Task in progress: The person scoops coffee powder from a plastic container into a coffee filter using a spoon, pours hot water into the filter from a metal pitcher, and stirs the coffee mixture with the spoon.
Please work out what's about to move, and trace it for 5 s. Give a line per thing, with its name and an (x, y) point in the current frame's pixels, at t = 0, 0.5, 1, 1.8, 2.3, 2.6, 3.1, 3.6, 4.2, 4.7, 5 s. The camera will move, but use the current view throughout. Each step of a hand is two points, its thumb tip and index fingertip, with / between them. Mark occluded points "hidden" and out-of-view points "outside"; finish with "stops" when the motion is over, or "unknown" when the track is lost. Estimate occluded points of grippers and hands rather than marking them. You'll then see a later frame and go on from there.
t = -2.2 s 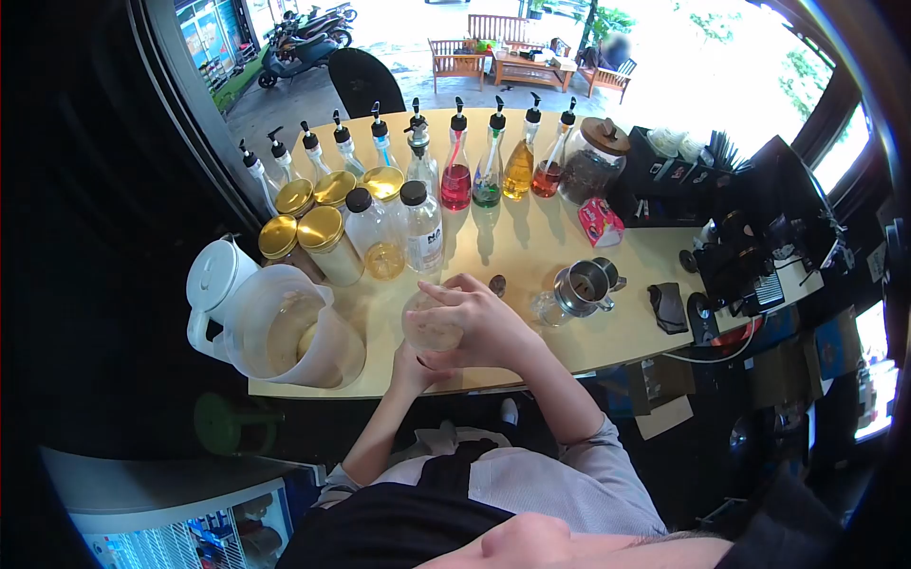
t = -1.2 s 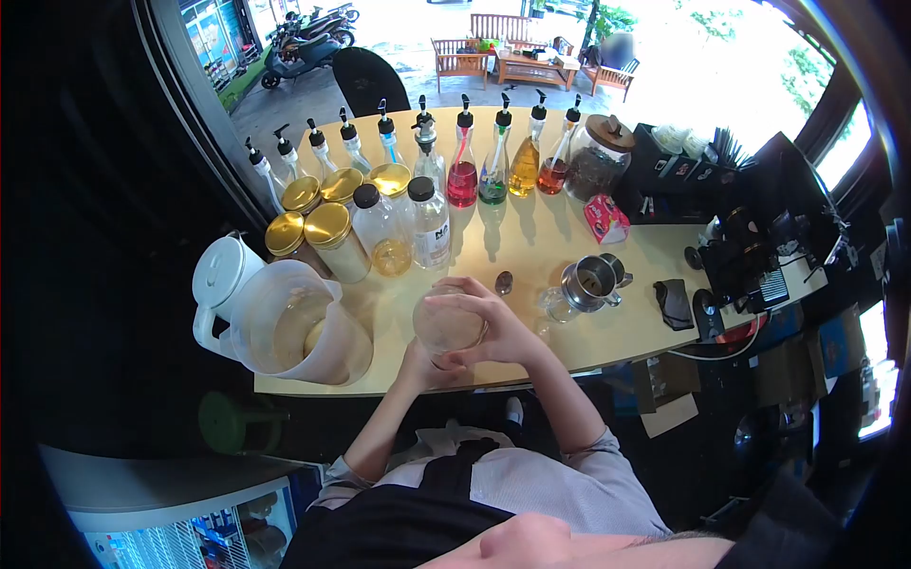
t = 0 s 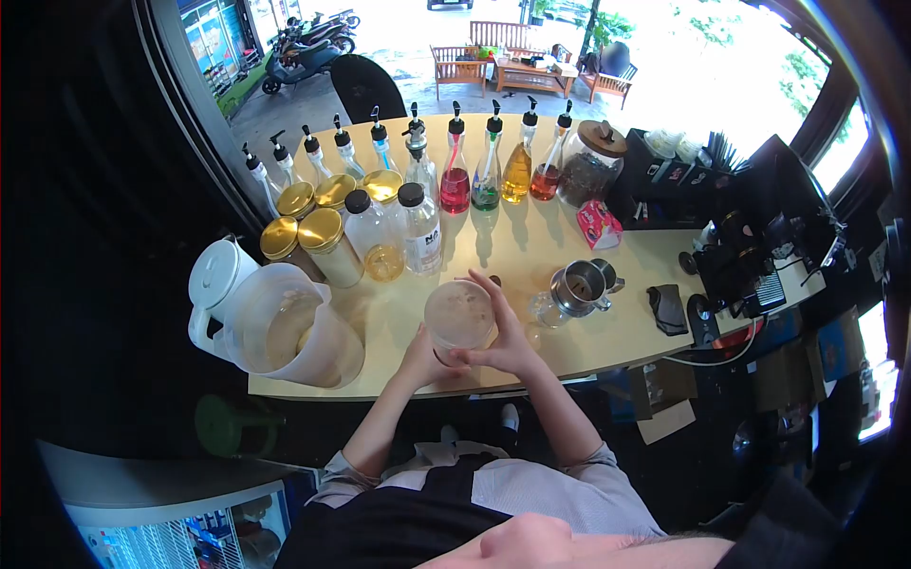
clear plastic container with lid: (458, 324) (464, 311) (436, 263) stops
small metal pitcher: (605, 275) (605, 275) (605, 275) (605, 275) (608, 278) (621, 270) (648, 237) (639, 232) (633, 224) stops
left hand: (460, 373)/(449, 327) (474, 351)/(450, 312) (460, 307)/(428, 287) (498, 307)/(521, 305) (506, 285)/(521, 303) (511, 290)/(538, 293) (503, 295)/(523, 311) (513, 294)/(528, 313) (517, 293)/(531, 313) (522, 290)/(533, 312) (524, 290)/(534, 311)
right hand: (455, 357)/(470, 275) (447, 341)/(498, 285) (466, 369)/(468, 348) (629, 295)/(636, 288) (616, 270)/(612, 290) (628, 258)/(626, 275) (642, 214)/(648, 239) (628, 212)/(635, 234) (618, 209)/(635, 227) stops

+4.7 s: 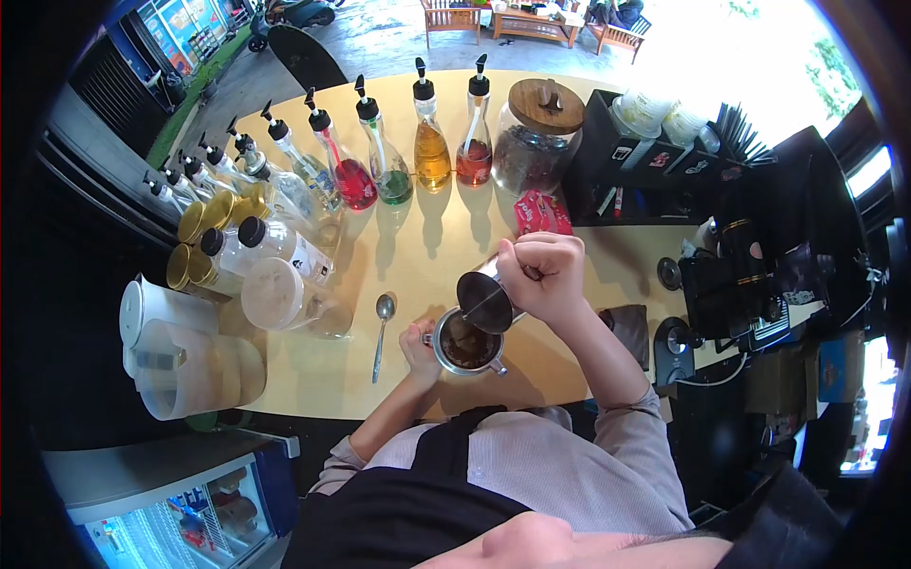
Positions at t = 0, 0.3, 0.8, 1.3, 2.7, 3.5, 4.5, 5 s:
small metal pitcher: (491, 296) (487, 300) (501, 319) (506, 312) (527, 305) (496, 304) (523, 315) (510, 305)
right hand: (500, 246)/(537, 275) (498, 251)/(531, 281) (512, 271)/(547, 305) (518, 266)/(550, 300) (534, 260)/(564, 294) (503, 257)/(532, 289) (530, 271)/(561, 304) (516, 258)/(545, 293)

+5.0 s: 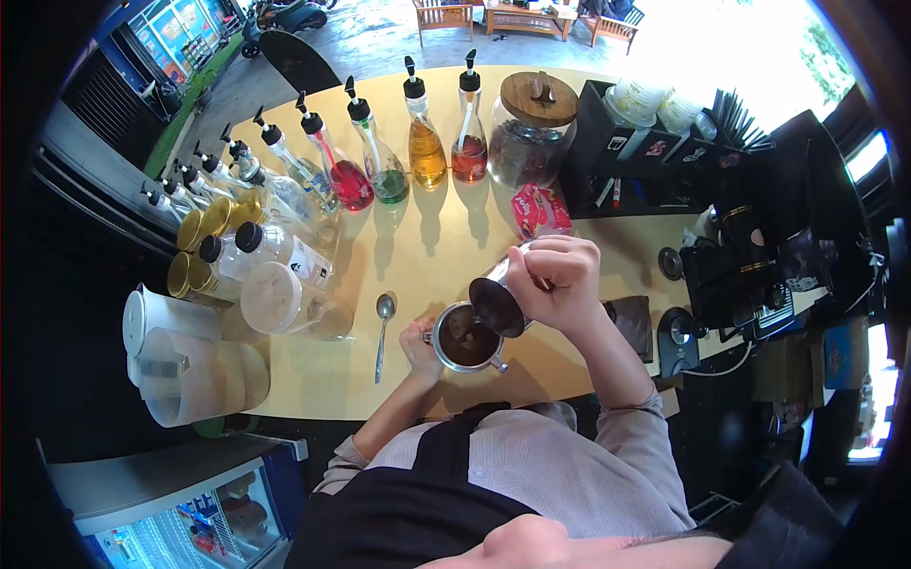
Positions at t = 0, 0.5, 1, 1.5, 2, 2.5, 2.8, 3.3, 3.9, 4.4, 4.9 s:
small metal pitcher: (503, 300) (501, 311) (501, 315) (515, 305) (525, 283) stops
metal spoon: (382, 334) (382, 334) (382, 334) (382, 334) (382, 334) (382, 339) (371, 343) (423, 524) (571, 408) (567, 346) (541, 316)
left hand: (408, 321)/(434, 339) (408, 320)/(435, 340) (407, 320)/(437, 338) (406, 320)/(433, 340) (375, 321)/(402, 328) (387, 335)/(377, 336) (379, 334)/(374, 336) (421, 368)/(427, 389) (389, 318)/(414, 327) (403, 314)/(429, 327) (402, 317)/(432, 333)
right hand: (511, 252)/(542, 287) (509, 265)/(541, 298) (511, 269)/(543, 302) (531, 250)/(554, 284) (559, 257)/(556, 282) (557, 280)/(549, 287) (588, 325)/(591, 314) (442, 445)/(418, 442) (555, 355)/(561, 350) (526, 341)/(531, 337) (523, 349)/(527, 342)

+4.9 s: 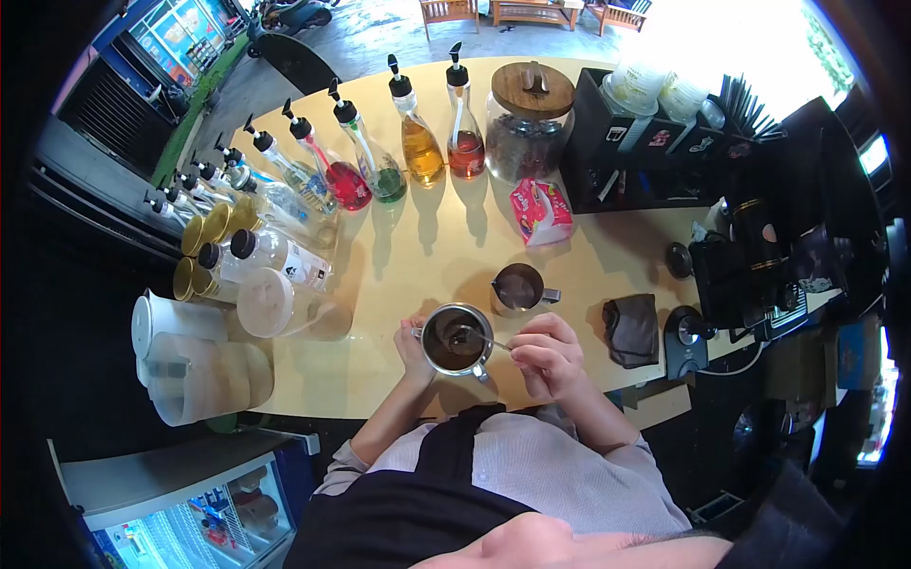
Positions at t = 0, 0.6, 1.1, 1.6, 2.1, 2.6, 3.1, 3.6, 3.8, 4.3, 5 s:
metal spoon: (487, 340) (477, 338) (479, 341) (470, 345) (469, 333) (470, 339) (464, 345) (454, 336) (458, 339) (460, 336) (466, 328)
right hand: (509, 355)/(512, 349) (506, 366)/(505, 364) (499, 380)/(504, 373) (491, 383)/(495, 377) (495, 368)/(499, 358) (499, 371)/(503, 360) (494, 381)/(494, 372) (479, 378)/(479, 382) (479, 384)/(480, 390) (491, 372)/(492, 363) (500, 363)/(502, 355)

